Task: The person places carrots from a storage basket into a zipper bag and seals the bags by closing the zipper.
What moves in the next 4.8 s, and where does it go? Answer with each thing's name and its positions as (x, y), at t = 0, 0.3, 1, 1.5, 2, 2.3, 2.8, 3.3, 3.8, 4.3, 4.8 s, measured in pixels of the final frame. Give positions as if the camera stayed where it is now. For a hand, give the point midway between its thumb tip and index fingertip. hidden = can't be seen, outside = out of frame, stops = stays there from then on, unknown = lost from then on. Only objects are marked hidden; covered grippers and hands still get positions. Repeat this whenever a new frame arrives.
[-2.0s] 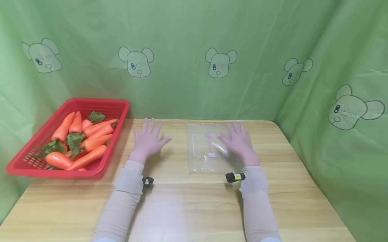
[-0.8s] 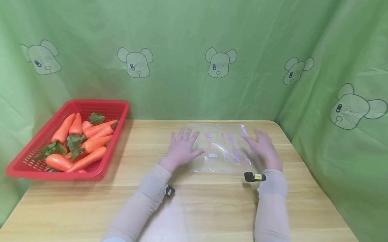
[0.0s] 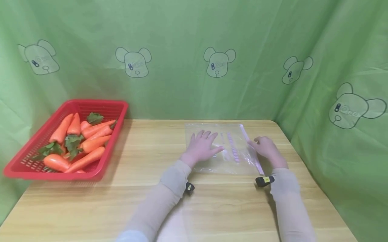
clear zipper bag: (220, 148) (220, 148) (216, 148) (215, 148) (216, 148) (216, 148) (216, 147) (216, 143) (218, 141) (218, 139) (220, 138)
left hand: (229, 139) (234, 141) (235, 143) (235, 143) (238, 148) (243, 151) (248, 167) (241, 164) (242, 152) (240, 147) (240, 144)
right hand: (260, 140) (258, 144) (255, 140) (255, 145) (255, 145) (256, 143) (257, 141) (257, 140) (258, 138) (258, 138) (260, 131)

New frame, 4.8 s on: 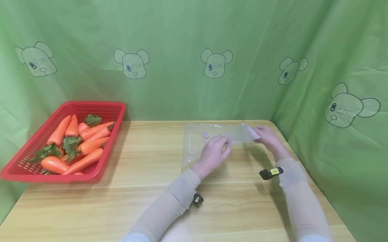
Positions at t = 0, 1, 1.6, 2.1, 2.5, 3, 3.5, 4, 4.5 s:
clear zipper bag: (218, 138) (230, 120) (232, 128) (223, 131) (215, 134) (215, 139) (213, 138) (206, 133) (207, 137)
left hand: (238, 144) (241, 138) (239, 144) (209, 127) (200, 121) (201, 128) (194, 132) (187, 131) (189, 132)
right hand: (258, 131) (258, 103) (246, 99) (226, 106) (211, 118) (206, 123) (217, 115) (228, 111) (214, 121)

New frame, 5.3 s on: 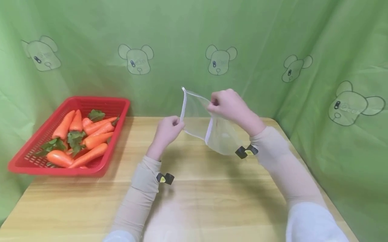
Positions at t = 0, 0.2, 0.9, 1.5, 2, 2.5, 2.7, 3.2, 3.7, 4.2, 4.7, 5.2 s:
clear zipper bag: (214, 128) (213, 127) (209, 128) (204, 127) (202, 127) (198, 129) stops
left hand: (190, 125) (192, 126) (183, 125) (178, 125) (178, 126) (164, 125) (150, 123) (120, 114) (115, 118) (110, 120) (112, 126) (113, 132)
right hand: (222, 108) (219, 108) (226, 102) (225, 99) (213, 105) (210, 106) (209, 107) stops

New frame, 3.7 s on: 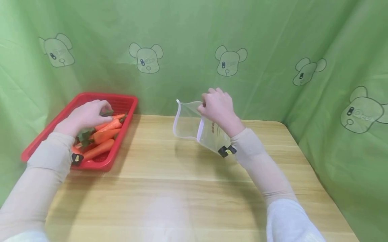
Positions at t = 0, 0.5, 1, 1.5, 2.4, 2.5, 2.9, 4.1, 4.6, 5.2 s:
orange carrot with green leaves: (105, 136) (105, 136) (105, 136) (104, 136) (105, 129) (105, 127) (106, 117) (138, 105) (163, 115) (178, 124)
left hand: (123, 115) (119, 117) (120, 124) (121, 129) (117, 127) (116, 126) (113, 117) (145, 106) (168, 114) (185, 122)

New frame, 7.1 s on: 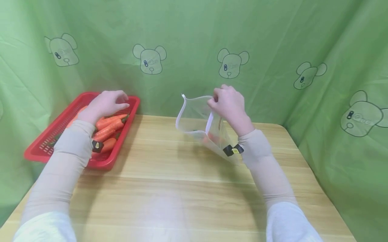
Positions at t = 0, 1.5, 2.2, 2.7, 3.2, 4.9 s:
orange carrot with green leaves: (112, 128) (114, 125) (115, 122) (112, 117) (113, 106) (166, 96)
left hand: (139, 103) (134, 125) (132, 122) (127, 108) (120, 97) (167, 86)

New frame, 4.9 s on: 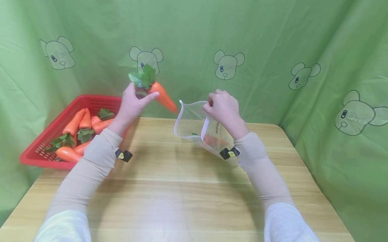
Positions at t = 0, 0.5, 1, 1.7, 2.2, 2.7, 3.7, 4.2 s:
orange carrot with green leaves: (163, 97) (181, 116) (188, 125) (197, 139) (206, 148) (208, 149) stops
left hand: (163, 88) (182, 105) (190, 113) (198, 126) (192, 120) (173, 115) (114, 118) (108, 138)

